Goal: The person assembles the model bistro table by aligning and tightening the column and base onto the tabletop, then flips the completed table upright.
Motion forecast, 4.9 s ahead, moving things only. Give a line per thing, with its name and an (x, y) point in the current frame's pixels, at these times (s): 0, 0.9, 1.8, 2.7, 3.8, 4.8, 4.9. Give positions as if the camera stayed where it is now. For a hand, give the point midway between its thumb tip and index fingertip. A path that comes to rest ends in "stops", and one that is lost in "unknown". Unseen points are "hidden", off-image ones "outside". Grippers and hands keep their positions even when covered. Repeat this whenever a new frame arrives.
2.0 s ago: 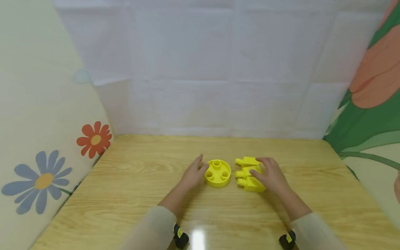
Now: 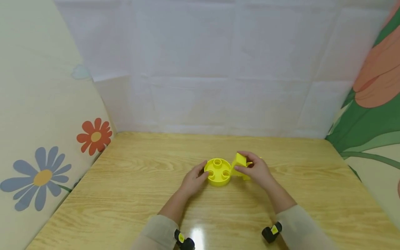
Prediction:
yellow threaded table leg: (238, 165) (225, 164) (225, 163) (228, 164) (231, 166) (229, 170) (229, 170)
right hand: (223, 158) (208, 159) (210, 157) (217, 157) (219, 161) (217, 164) (218, 164)

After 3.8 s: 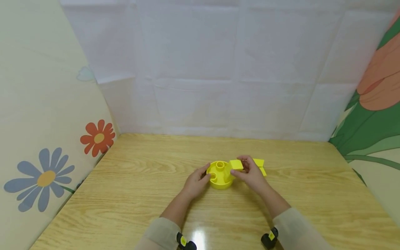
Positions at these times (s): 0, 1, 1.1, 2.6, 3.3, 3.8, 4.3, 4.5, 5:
yellow threaded table leg: (234, 169) (231, 172) (232, 172) (226, 170) (227, 167) (228, 167) (230, 168) stops
right hand: (222, 163) (220, 167) (220, 166) (210, 163) (211, 160) (213, 159) (220, 162) stops

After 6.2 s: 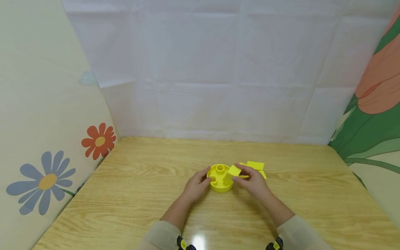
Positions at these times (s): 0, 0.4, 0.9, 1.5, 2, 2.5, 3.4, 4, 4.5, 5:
yellow threaded table leg: (232, 174) (231, 175) (231, 175) (232, 172) (227, 176) (213, 180) (212, 178) (214, 175) stops
yellow threaded table leg: (262, 175) (262, 175) (252, 178) (255, 176) (254, 178) (252, 179) (255, 174) (249, 168) (235, 170) (233, 171)
left hand: (198, 171) (198, 171) (196, 165) (224, 167) (218, 172) (201, 171) stops
right hand: (220, 169) (220, 170) (239, 165) (247, 172) (246, 174) (244, 178) (242, 171) (232, 160) (218, 163) (215, 165)

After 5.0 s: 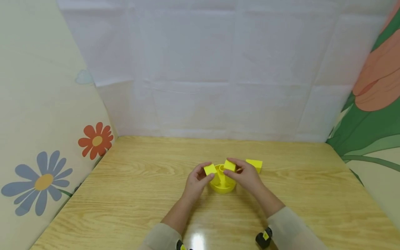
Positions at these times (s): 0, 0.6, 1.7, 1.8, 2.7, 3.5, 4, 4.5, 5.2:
right hand: (213, 164) (215, 163) (223, 163) (224, 164) (227, 167) (222, 171) (222, 172) (214, 172) (213, 169)

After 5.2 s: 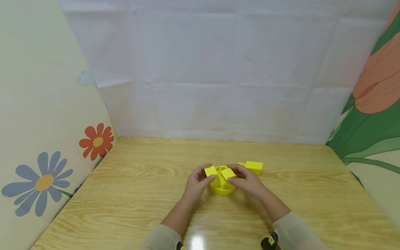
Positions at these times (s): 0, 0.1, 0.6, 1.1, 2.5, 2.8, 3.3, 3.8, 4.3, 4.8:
left hand: (201, 169) (201, 169) (201, 169) (201, 169) (201, 169) (200, 169) (200, 169) (200, 169) (200, 169) (194, 162)
right hand: (214, 170) (214, 170) (215, 168) (215, 166) (225, 171) (225, 173) (221, 172) (220, 174) (220, 174) (215, 174)

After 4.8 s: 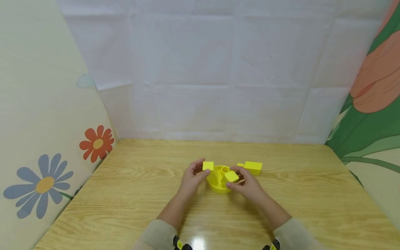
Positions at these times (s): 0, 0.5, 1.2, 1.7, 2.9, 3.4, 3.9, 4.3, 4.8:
yellow threaded table leg: (209, 171) (210, 164) (211, 164) (210, 163) (219, 161) stops
yellow threaded table leg: (230, 178) (225, 177) (225, 178) (225, 176) (212, 174) stops
yellow threaded table leg: (251, 167) (251, 167) (251, 168) (250, 168) (245, 169) (239, 172) (235, 171) stops
left hand: (194, 163) (194, 157) (204, 173) (214, 172) (199, 170) stops
right hand: (215, 174) (210, 172) (245, 162) (242, 166) (236, 163) (227, 163) (221, 163) (218, 165) (222, 166)

